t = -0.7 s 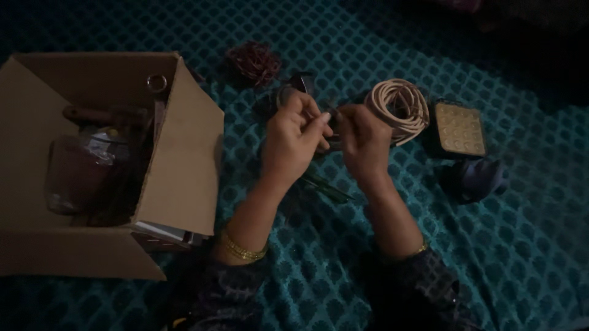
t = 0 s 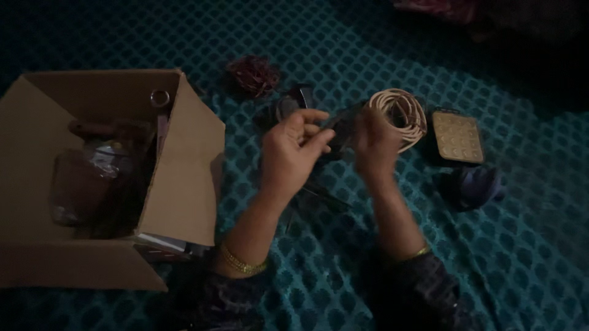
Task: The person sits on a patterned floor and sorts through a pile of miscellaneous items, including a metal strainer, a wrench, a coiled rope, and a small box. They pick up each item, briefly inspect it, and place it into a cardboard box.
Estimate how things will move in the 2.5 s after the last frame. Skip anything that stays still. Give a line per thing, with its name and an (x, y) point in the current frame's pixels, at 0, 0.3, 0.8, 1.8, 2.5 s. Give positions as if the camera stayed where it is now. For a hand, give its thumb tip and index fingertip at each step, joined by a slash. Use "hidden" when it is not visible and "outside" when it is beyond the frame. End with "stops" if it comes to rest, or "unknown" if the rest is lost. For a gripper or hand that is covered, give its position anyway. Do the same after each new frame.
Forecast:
thin dark wire: (344, 117) (329, 121) (351, 115) (321, 119) (322, 120)
left hand: (332, 133)/(326, 117) (321, 128)/(295, 80) (332, 132)/(311, 79) (316, 125)/(303, 87) (323, 129)/(324, 107)
right hand: (361, 111)/(360, 109) (340, 125)/(339, 123) (371, 103)/(370, 106) (331, 126)/(331, 119) (327, 133)/(325, 124)

